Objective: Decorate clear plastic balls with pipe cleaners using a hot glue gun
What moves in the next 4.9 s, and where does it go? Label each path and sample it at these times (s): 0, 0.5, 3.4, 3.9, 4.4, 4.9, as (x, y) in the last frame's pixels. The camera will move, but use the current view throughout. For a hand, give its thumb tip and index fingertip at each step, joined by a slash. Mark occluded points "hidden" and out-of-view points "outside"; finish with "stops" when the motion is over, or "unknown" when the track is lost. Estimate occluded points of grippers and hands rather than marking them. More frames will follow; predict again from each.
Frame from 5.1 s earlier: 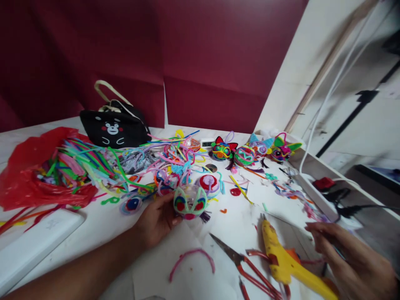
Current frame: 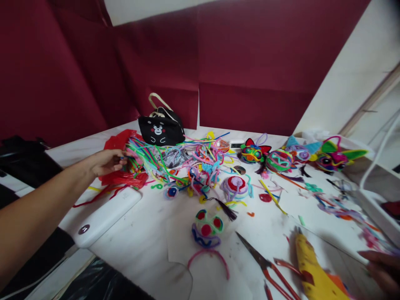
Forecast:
long blue pipe cleaner: hidden (178, 159) (96, 158) (93, 170) (97, 167) (132, 168)
left hand: (127, 155)/(131, 156) (177, 170)/(181, 162) (152, 155)/(155, 149) (152, 157)/(142, 147) (163, 157)/(165, 153) (205, 165)/(211, 152)

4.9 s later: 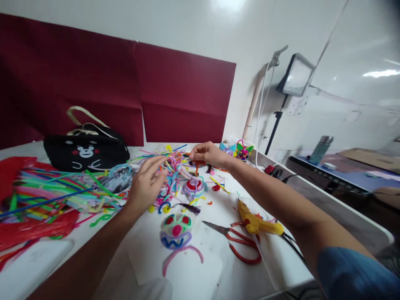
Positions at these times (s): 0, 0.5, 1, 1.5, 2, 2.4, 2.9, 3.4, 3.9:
orange pipe cleaner: (197, 167) (199, 173) (198, 186) (197, 183) (190, 189) (198, 191) (198, 188) (185, 191) (183, 188)
left hand: (167, 171)/(170, 160) (192, 174)/(191, 180) (188, 191)/(189, 187) (161, 194)/(163, 191) (173, 192)/(175, 197) (194, 194)/(193, 206) (192, 190)/(192, 195) (179, 193)/(178, 197) (177, 191)/(178, 194)
right hand: (190, 157)/(193, 159) (209, 176)/(207, 176) (214, 191)/(211, 191) (211, 183)/(211, 185) (206, 189)/(205, 190) (207, 191)/(205, 192) (256, 216)/(252, 218) (231, 229)/(223, 229) (217, 209)/(212, 207)

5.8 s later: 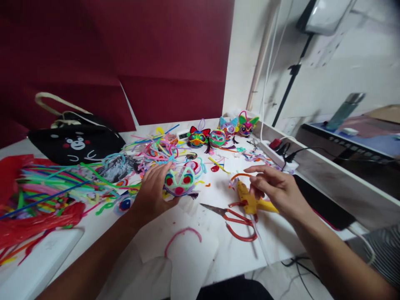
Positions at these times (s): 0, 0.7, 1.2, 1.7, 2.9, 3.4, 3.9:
clear plastic ball with pipe-cleaner face: (179, 181) (179, 159) (176, 159) (181, 159) (183, 170) (185, 172) hidden
orange pipe cleaner: (241, 175) (215, 169) (214, 183) (214, 182) (221, 181) (222, 177) (220, 180)
left hand: (178, 192)/(173, 163) (183, 170)/(163, 137) (180, 170)/(158, 137) (186, 174)/(160, 135) (181, 165)/(181, 159) (182, 167)/(181, 160) unknown
right hand: (250, 178)/(244, 172) (209, 150)/(208, 153) (191, 153)/(192, 152) (194, 157)/(194, 147) (208, 155)/(207, 155) (214, 168)/(211, 164) (221, 179)/(211, 178)

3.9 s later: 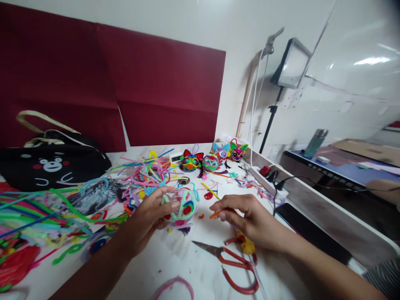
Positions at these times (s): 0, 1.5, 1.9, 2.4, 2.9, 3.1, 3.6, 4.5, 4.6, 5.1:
clear plastic ball with pipe-cleaner face: hidden (188, 215) (190, 216) (192, 217) (192, 221) (192, 221) (193, 222) stops
orange pipe cleaner: (219, 215) (213, 205) (211, 206) (207, 205) (203, 213) (203, 213) (202, 215) stops
right hand: (220, 215)/(210, 213) (218, 205)/(212, 208) (214, 206)/(211, 209) (213, 207)/(212, 210) (209, 212)/(209, 216) (208, 212)/(208, 216) (207, 214)/(207, 218) stops

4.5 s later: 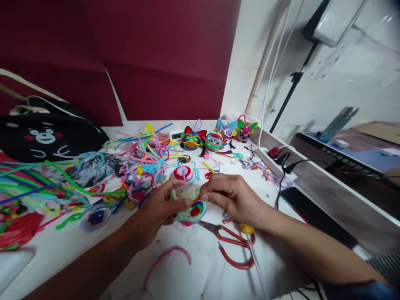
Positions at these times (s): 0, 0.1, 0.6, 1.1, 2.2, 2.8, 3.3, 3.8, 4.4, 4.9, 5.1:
clear plastic ball with pipe-cleaner face: (189, 205) (189, 205) (189, 205) (190, 206) (188, 204) (187, 200) stops
left hand: (196, 198)/(189, 187) (196, 198)/(189, 187) (193, 197)/(188, 189) (194, 199)/(190, 189) (195, 201)/(187, 186) (194, 199)/(185, 181) (192, 197)/(182, 180) (190, 195)/(181, 178) stops
right hand: (203, 197)/(200, 202) (202, 197)/(199, 202) (202, 195)/(200, 201) (202, 197)/(200, 203) (204, 199)/(206, 203) (209, 197)/(209, 201) (207, 197)/(208, 202) (209, 197)/(207, 200) (207, 199)/(207, 205) stops

